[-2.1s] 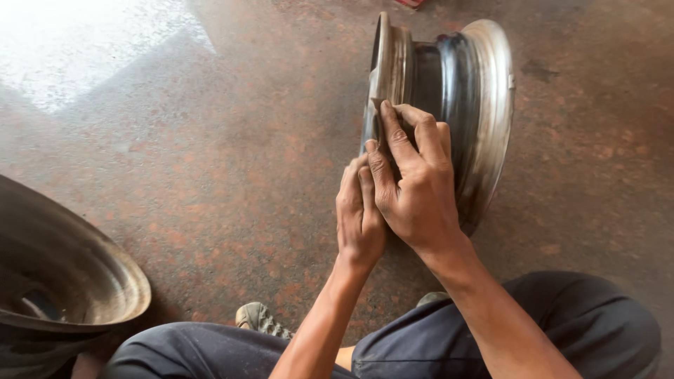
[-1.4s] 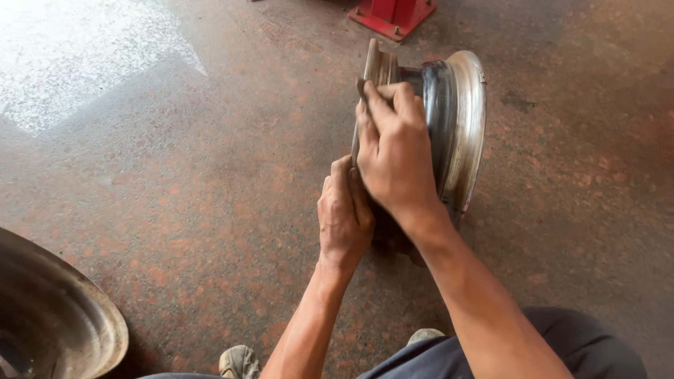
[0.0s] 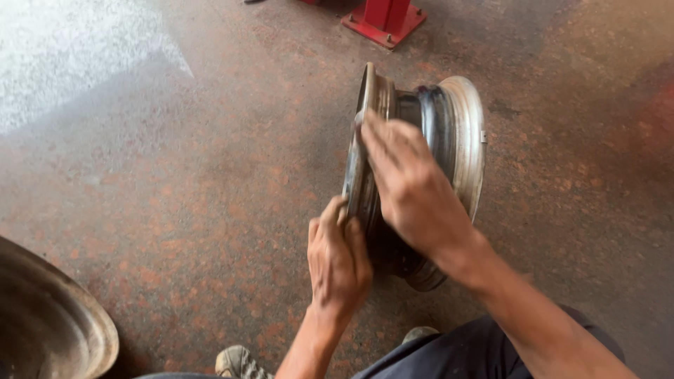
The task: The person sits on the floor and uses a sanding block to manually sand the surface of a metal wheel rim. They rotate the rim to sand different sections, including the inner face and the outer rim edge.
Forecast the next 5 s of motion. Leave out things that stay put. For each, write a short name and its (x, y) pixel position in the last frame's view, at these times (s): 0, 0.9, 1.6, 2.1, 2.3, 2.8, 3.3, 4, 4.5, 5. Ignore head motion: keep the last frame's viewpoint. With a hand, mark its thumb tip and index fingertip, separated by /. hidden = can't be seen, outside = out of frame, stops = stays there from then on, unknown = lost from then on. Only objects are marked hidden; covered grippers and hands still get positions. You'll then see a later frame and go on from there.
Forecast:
silver and black steel wheel rim: (414, 174) (410, 177) (410, 189) (414, 184) (414, 181) (411, 178) (412, 178) (417, 179) (416, 176) (412, 186)
reddish-brown sanding pad: (361, 126) (345, 117) (346, 156) (360, 123) (355, 156) (366, 117) (359, 154) (358, 126) (358, 108) (347, 165)
left hand: (351, 218)/(344, 199) (356, 214)/(352, 206) (357, 229)/(353, 218) (356, 218)/(351, 209) (358, 211)/(352, 205) (356, 200)/(350, 191) (362, 215)/(348, 189) (366, 227)/(357, 215) (367, 209)/(358, 193) (374, 226)/(365, 218)
right hand: (372, 156)/(361, 125) (379, 141)/(348, 108) (382, 180)/(355, 134) (392, 172)/(357, 130) (399, 183)/(362, 133) (398, 165)/(371, 121) (363, 171)/(367, 135) (375, 126)/(379, 100) (357, 127)/(364, 100) (341, 177)/(352, 146)

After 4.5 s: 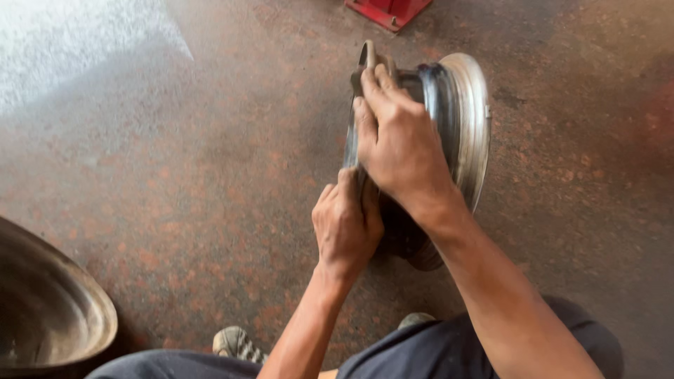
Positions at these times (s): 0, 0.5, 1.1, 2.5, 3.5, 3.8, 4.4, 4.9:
silver and black steel wheel rim: (419, 153) (415, 163) (411, 168) (405, 150) (415, 154) (414, 164) (407, 161) (415, 158)
reddish-brown sanding pad: (359, 81) (347, 138) hidden (349, 123) (356, 119) (360, 139) hidden hidden
left hand: (370, 187)/(360, 171) (377, 205)/(367, 196) (376, 216)/(368, 211) (380, 200)/(366, 182) (379, 209)/(372, 201) (391, 223)/(372, 210) (383, 208)/(376, 204) (379, 211)/(375, 217)
right hand: (358, 101)/(365, 73) (341, 151)/(353, 118) (346, 137)/(356, 98) (347, 140)/(359, 106) (353, 130)/(361, 97) (355, 141)/(370, 101) (344, 140)/(354, 107) (349, 110)/(360, 79)

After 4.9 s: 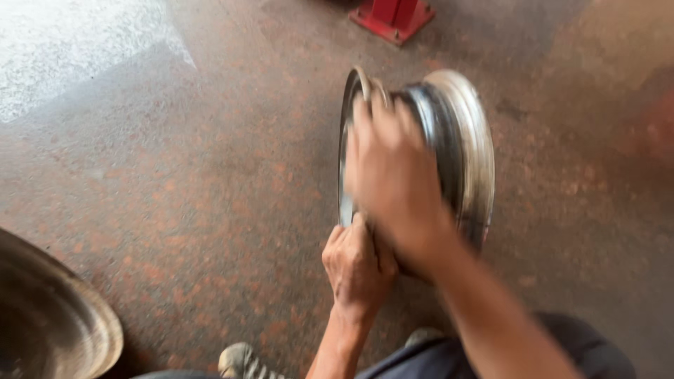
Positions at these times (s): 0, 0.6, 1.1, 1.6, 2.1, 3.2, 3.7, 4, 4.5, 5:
silver and black steel wheel rim: (416, 174) (416, 174) (418, 163) (410, 171) (413, 173) (405, 159) (404, 196) (376, 194) (350, 188) (355, 189)
reddish-brown sanding pad: hidden (364, 138) (362, 134) (359, 129) hidden hidden (378, 75) (450, 80) (431, 108) (385, 101)
left hand: (380, 225)/(376, 231) (387, 234)/(379, 232) (377, 222)/(372, 231) (382, 237)/(377, 228) (377, 230)/(374, 236) (368, 197)/(364, 196) (349, 223)/(335, 227) (294, 168)/(290, 181) (292, 177)/(263, 157) (306, 175)/(272, 159)
right hand: (352, 127)/(363, 98) (347, 157)/(359, 121) (355, 109)/(363, 104) (349, 153)/(359, 119) (352, 132)/(357, 101) (347, 106)/(351, 83) (395, 92)/(377, 102) (463, 41)/(433, 70) (419, 111)/(419, 109) (374, 115)/(375, 108)

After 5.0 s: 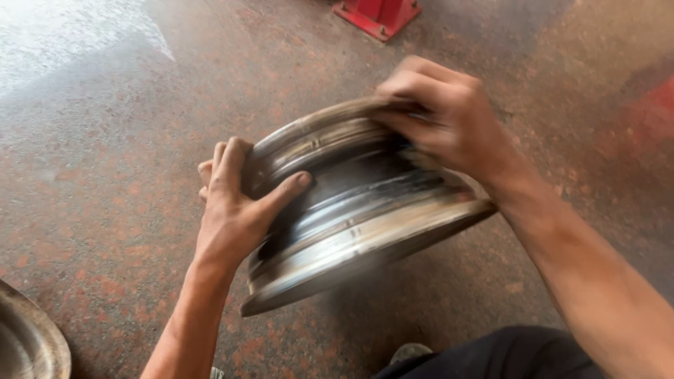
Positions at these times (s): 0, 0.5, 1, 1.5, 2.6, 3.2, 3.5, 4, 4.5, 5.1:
silver and black steel wheel rim: (360, 202) (364, 201) (361, 205) (367, 207) (365, 207) (360, 205) (361, 197) (367, 201) (363, 199) (403, 191)
reddish-brown sanding pad: (400, 105) (404, 96) (410, 92) (388, 85) (373, 113) (370, 121) (443, 103) (392, 107) (418, 88) (450, 63)
left hand: (306, 185)/(263, 164) (317, 181)/(273, 163) (313, 187)/(268, 163) (307, 186)/(262, 159) (335, 176)/(292, 156) (336, 177)/(292, 156) (333, 172)/(291, 155) (345, 173)/(299, 148) (358, 163)/(312, 137) (385, 166)/(326, 160)
right hand: (386, 120)/(389, 112) (389, 112)/(390, 100) (398, 115)/(396, 103) (381, 111)/(378, 101) (364, 133)/(379, 115) (359, 132)/(374, 118) (412, 115)/(431, 103) (370, 118)/(387, 109) (331, 144)/(333, 131) (422, 72)/(439, 60)

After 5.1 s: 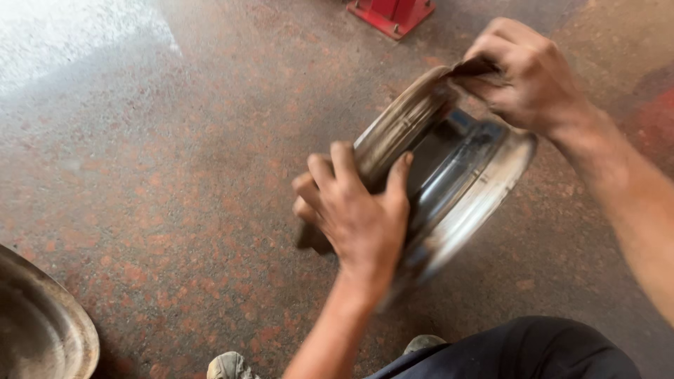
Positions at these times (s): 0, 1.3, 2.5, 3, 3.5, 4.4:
silver and black steel wheel rim: (423, 181) (444, 163) (441, 162) (441, 170) stops
reddish-brown sanding pad: (471, 69) (382, 144) (379, 131) (394, 107) (401, 87) (413, 65)
left hand: (408, 158)/(354, 151) (392, 173)/(387, 150) (392, 176)/(391, 166) (388, 183)/(389, 172) (397, 174)/(389, 174) (379, 224)/(373, 232)
right hand: (445, 76)/(460, 67) (394, 168)/(392, 137) (394, 148)/(392, 123) (400, 122)/(402, 97) (410, 108)/(406, 90) (418, 81)/(413, 63)

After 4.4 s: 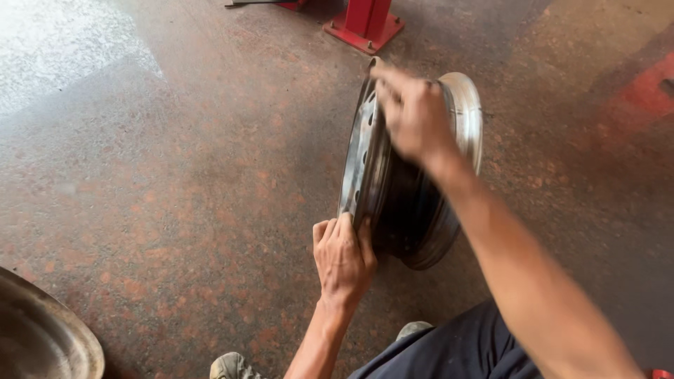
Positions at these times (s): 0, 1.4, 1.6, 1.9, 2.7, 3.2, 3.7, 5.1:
silver and black steel wheel rim: (411, 163) (411, 167) (411, 174) (413, 162) (409, 163) (407, 167) (413, 180) (425, 185)
reddish-brown sanding pad: (373, 72) (362, 153) (361, 93) (357, 126) (347, 128) (360, 113) (366, 155) (458, 56)
left hand: (363, 219)/(359, 227) (375, 216)/(369, 217) (372, 218)/(366, 227) (383, 215)/(371, 208) (385, 203)/(372, 197) (373, 200)/(368, 203) (378, 237)/(369, 221) (404, 193)/(377, 139)
right hand: (379, 85)/(373, 70) (366, 174)/(365, 149) (376, 145)/(369, 122) (374, 139)/(368, 117) (365, 136)/(357, 120) (376, 125)/(366, 110) (384, 160)/(373, 140) (469, 61)/(451, 45)

